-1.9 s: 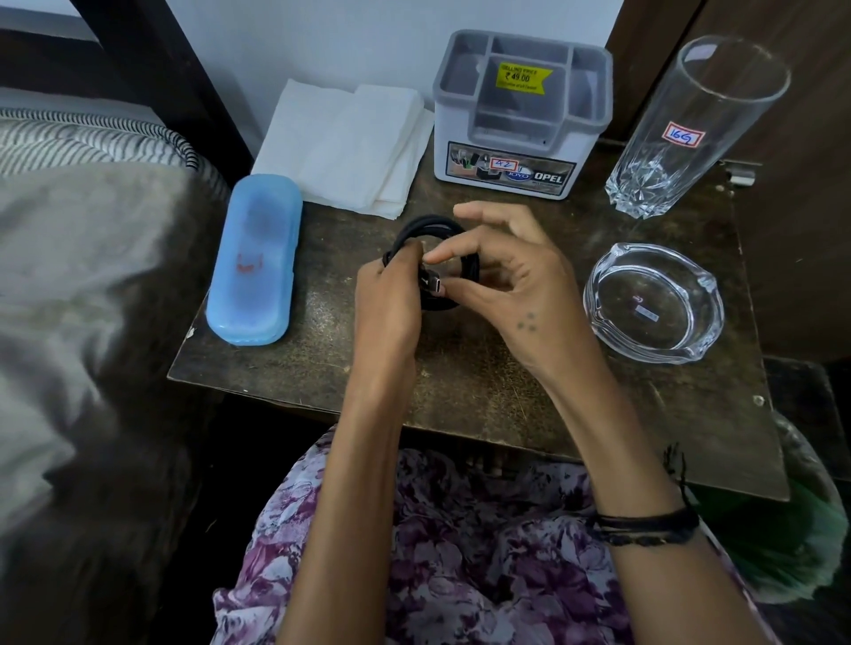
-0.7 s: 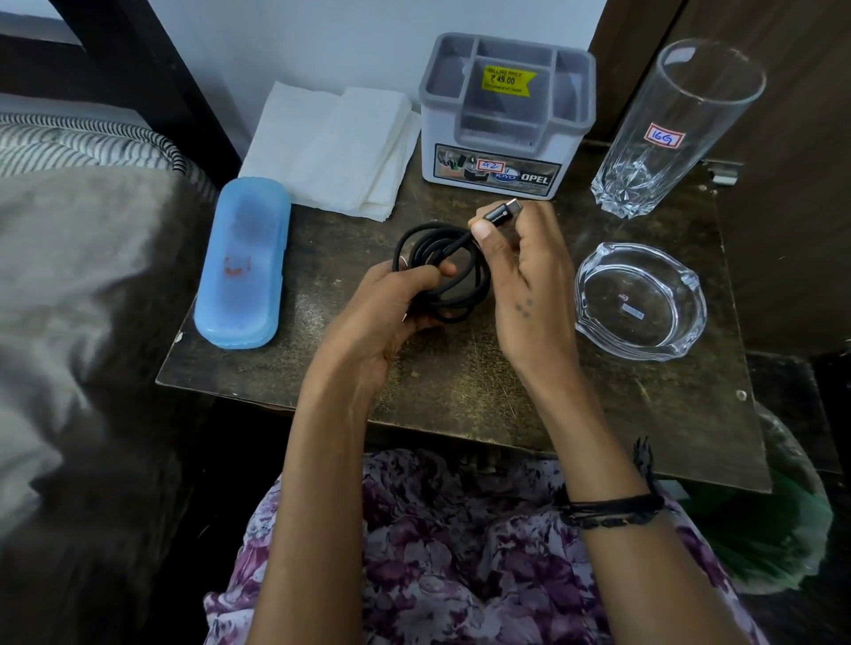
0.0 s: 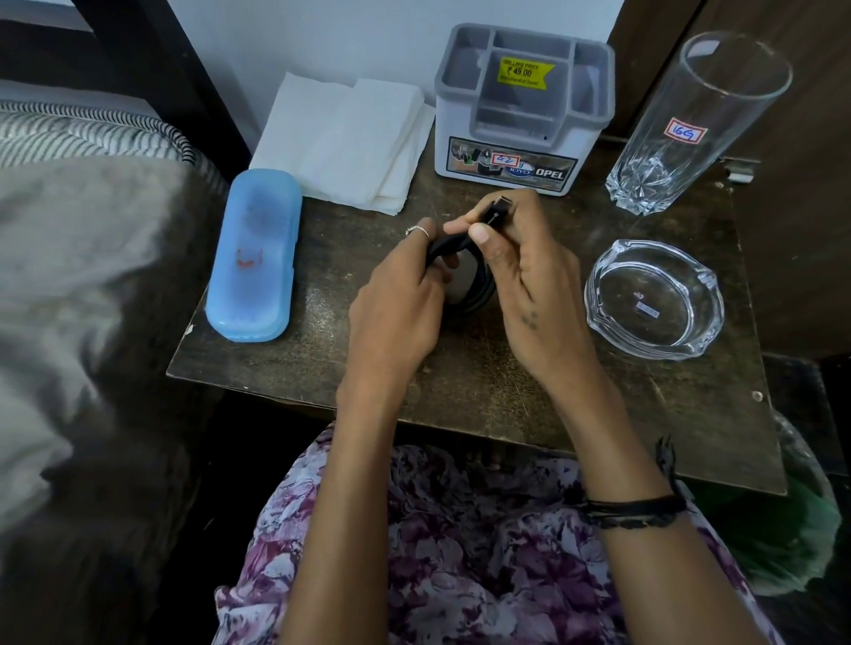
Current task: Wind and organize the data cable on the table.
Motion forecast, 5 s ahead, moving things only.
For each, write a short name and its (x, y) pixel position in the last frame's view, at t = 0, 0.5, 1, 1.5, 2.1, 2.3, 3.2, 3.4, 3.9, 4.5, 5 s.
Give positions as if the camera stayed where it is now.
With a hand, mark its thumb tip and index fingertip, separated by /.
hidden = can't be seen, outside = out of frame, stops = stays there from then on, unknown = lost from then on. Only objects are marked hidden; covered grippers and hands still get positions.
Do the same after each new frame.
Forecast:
black coiled data cable: (460, 269) (472, 271) (492, 280) (493, 289) (467, 266) (468, 266) (471, 269) (464, 268) (437, 258) (385, 245) (345, 235)
left hand: (430, 262)/(460, 242) (446, 257)/(457, 261) (483, 272)/(499, 246) (498, 278)/(529, 214) (453, 253)/(467, 219) (451, 259)/(469, 220) (457, 260)/(471, 239) (444, 259)/(465, 231) (446, 253)/(441, 240) (358, 291)/(392, 231) (372, 267)/(367, 235)
right hand: (476, 221)/(468, 214) (516, 198)/(515, 214) (547, 193)/(555, 206) (528, 218)/(516, 216) (459, 271)/(458, 240) (461, 276)/(466, 245) (458, 245)/(472, 220) (464, 240)/(474, 223) (463, 238)/(483, 232) (408, 257)/(421, 222) (392, 251)/(393, 227)

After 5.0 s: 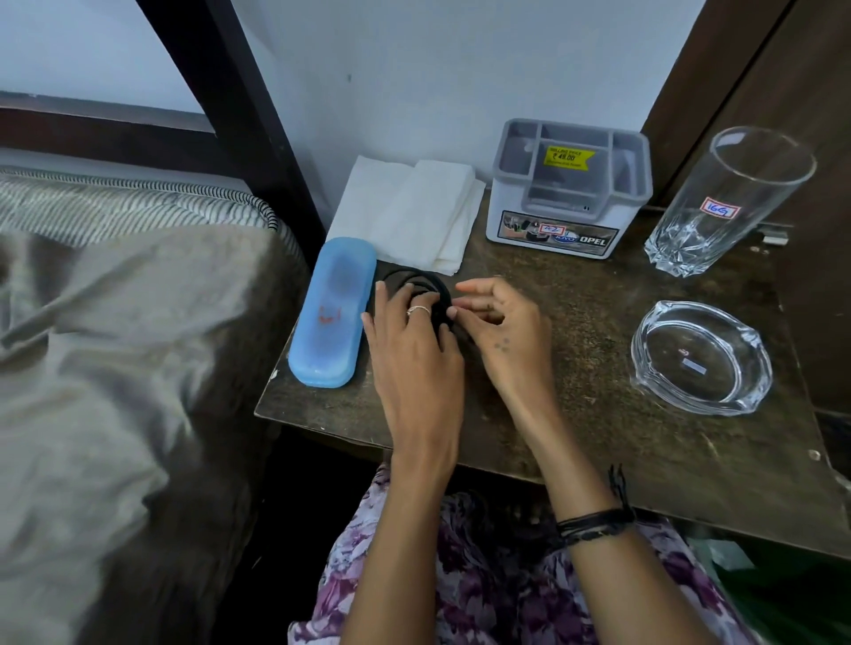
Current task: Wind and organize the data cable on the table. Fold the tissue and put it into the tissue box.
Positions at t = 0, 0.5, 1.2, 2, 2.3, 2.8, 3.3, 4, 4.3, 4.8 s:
narrow folded white tissues: (436, 213) (436, 213) (426, 164) (555, 335) (543, 333) (545, 335) (547, 339) (556, 326) (554, 332) (553, 333)
wide stack of white tissues: (380, 210) (380, 210) (389, 181) (490, 327) (483, 322) (485, 326) (483, 330) (481, 315) (485, 329) (483, 329)
left hand: (436, 322)/(430, 293) (376, 196)/(358, 175) (363, 169)/(352, 156) (490, 359)/(472, 342) (485, 352)/(455, 291) (484, 341)/(480, 327) (470, 334)/(465, 327) (532, 329)/(560, 347) (467, 330)/(438, 292) (462, 323)/(437, 296)
right hand: (451, 307)/(454, 287) (444, 236)/(469, 238) (418, 190)/(449, 145) (568, 347)/(601, 299) (533, 345)/(576, 291) (542, 352)/(592, 301) (556, 352)/(589, 299) (563, 319)/(577, 322) (572, 328)/(585, 321) (571, 329)/(597, 312)

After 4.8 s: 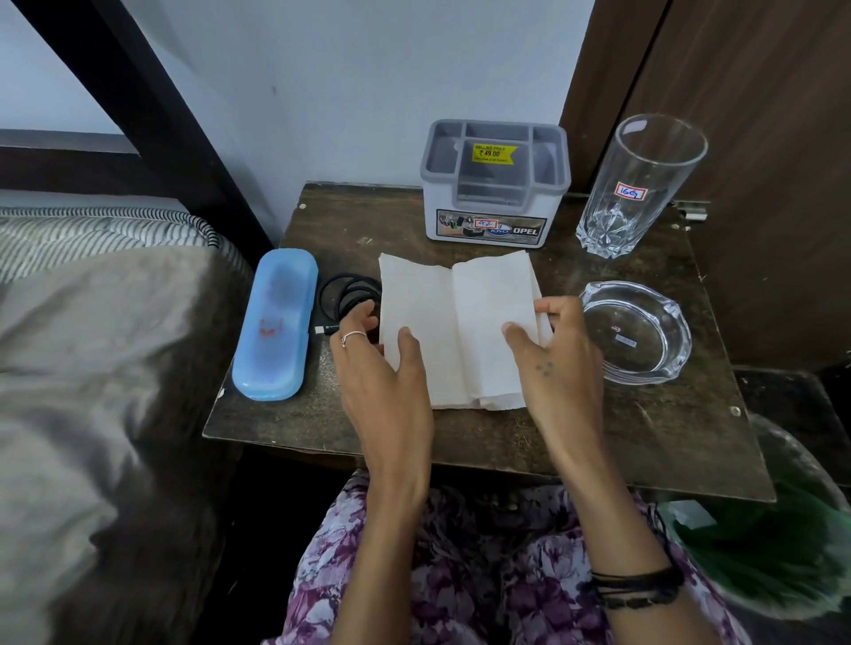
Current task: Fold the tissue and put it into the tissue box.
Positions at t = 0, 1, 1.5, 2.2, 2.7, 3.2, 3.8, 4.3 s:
narrow folded white tissues: (495, 323) (487, 279) (493, 298) (516, 60) (515, 99) (506, 109) (495, 118) (498, 127)
wide stack of white tissues: (428, 326) (461, 345) stops
left hand: (400, 322)/(375, 299) (468, 314)/(470, 288) (469, 328)/(478, 316) (470, 130)/(473, 125) (477, 155)/(472, 148) (491, 146)/(472, 142) (472, 171)/(465, 148) (470, 149)/(461, 146)
right hand: (508, 318)/(531, 299) (479, 305)/(539, 243) (497, 323)/(507, 283) (543, 126)/(543, 133) (532, 141)/(536, 111) (534, 144)/(541, 111) (523, 157)/(521, 109) (516, 138)/(526, 132)

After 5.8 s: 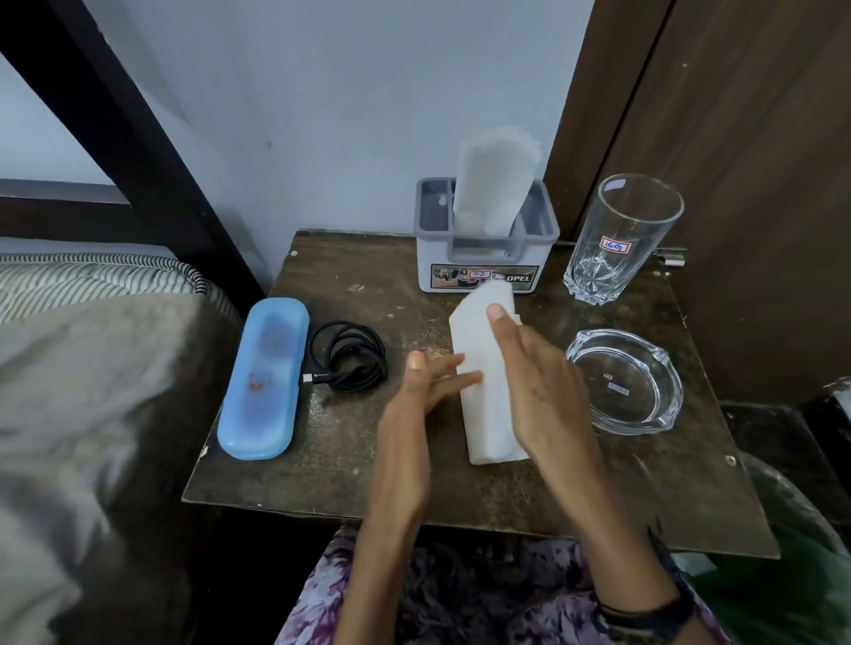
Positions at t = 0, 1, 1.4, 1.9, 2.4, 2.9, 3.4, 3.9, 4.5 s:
wide stack of white tissues: (489, 372) (451, 330) (467, 305) (495, 157) (497, 184) (502, 181) (496, 192) (496, 197) (498, 201)
left hand: (422, 348)/(480, 354) (435, 351)/(428, 335) (445, 365)/(458, 350) (447, 224)/(450, 207) (449, 245)/(444, 218) (460, 230)/(453, 215) (468, 221)/(455, 211) (471, 221)/(458, 215) (476, 210)/(468, 198)
right hand: (493, 309)/(479, 353) (479, 366)/(486, 313) (491, 349)/(482, 329) (509, 202)/(519, 219) (509, 222)/(511, 209) (494, 232)/(505, 226) (503, 221)/(512, 223) (508, 206)/(514, 213) (525, 179)/(545, 161)

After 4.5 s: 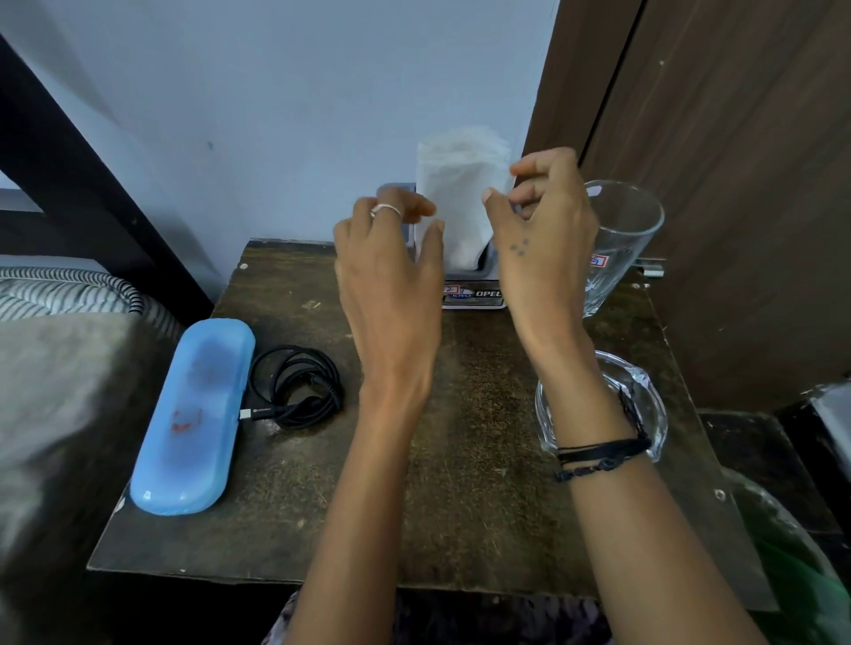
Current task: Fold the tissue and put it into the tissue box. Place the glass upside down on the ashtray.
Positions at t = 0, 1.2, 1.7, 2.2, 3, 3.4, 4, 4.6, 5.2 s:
tall clear drinking glass: (613, 245) (648, 234) (693, 352) (647, 374) (635, 377) (620, 368) (609, 315) (596, 246) (581, 231)
clear glass ashtray: (605, 408) (605, 408) (605, 408) (605, 408) (605, 408) (600, 414) (593, 363) (580, 291) (567, 277)
left hand: (436, 220)/(427, 207) (666, 250)/(609, 193) (677, 383)/(620, 289) (619, 404)/(584, 319) (594, 414)/(574, 337) (580, 463)/(555, 374) (572, 399)/(552, 326) (562, 319)/(546, 294) (546, 325)/(554, 284)
right hand: (490, 186)/(512, 166) (606, 260)/(662, 197) (648, 397)/(698, 285) (605, 422)/(655, 324) (601, 444)/(654, 312) (601, 484)/(660, 376) (591, 410)/(635, 330) (578, 326)/(617, 270) (569, 303)/(610, 246)

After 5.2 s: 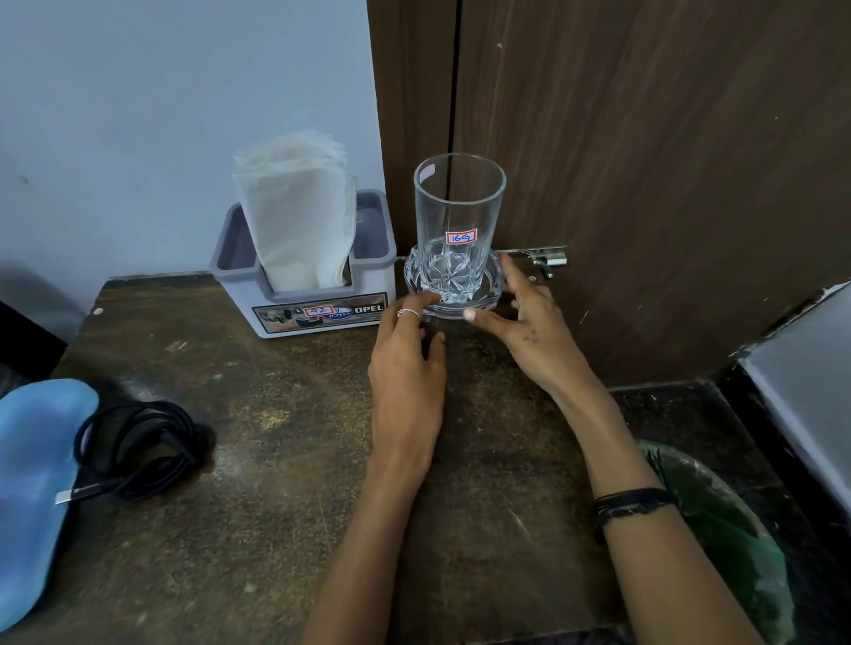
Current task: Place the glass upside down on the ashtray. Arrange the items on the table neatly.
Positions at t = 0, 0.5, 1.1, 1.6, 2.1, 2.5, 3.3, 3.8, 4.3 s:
black coiled data cable: (140, 450) (140, 450) (140, 450) (140, 450) (133, 454) (171, 362) (208, 291) stops
blue plastic case: (31, 495) (31, 495) (31, 495) (31, 495) (31, 495) (31, 495) (31, 495) (52, 423) (85, 329)
left hand: (436, 333)/(438, 289) (429, 321)/(432, 287) (280, 322)/(219, 284) (303, 331)/(252, 277) (109, 496)/(107, 474) (131, 413)/(154, 385) (28, 411)/(27, 337) (31, 431)/(10, 421) (81, 369)/(51, 331)
right hand: (460, 307)/(498, 241) (503, 302)/(510, 250) (400, 295)/(399, 273) (404, 304)/(403, 273) (110, 519)/(115, 454) (170, 381)/(175, 364) (50, 408)/(60, 368) outside (65, 398)/(77, 322)

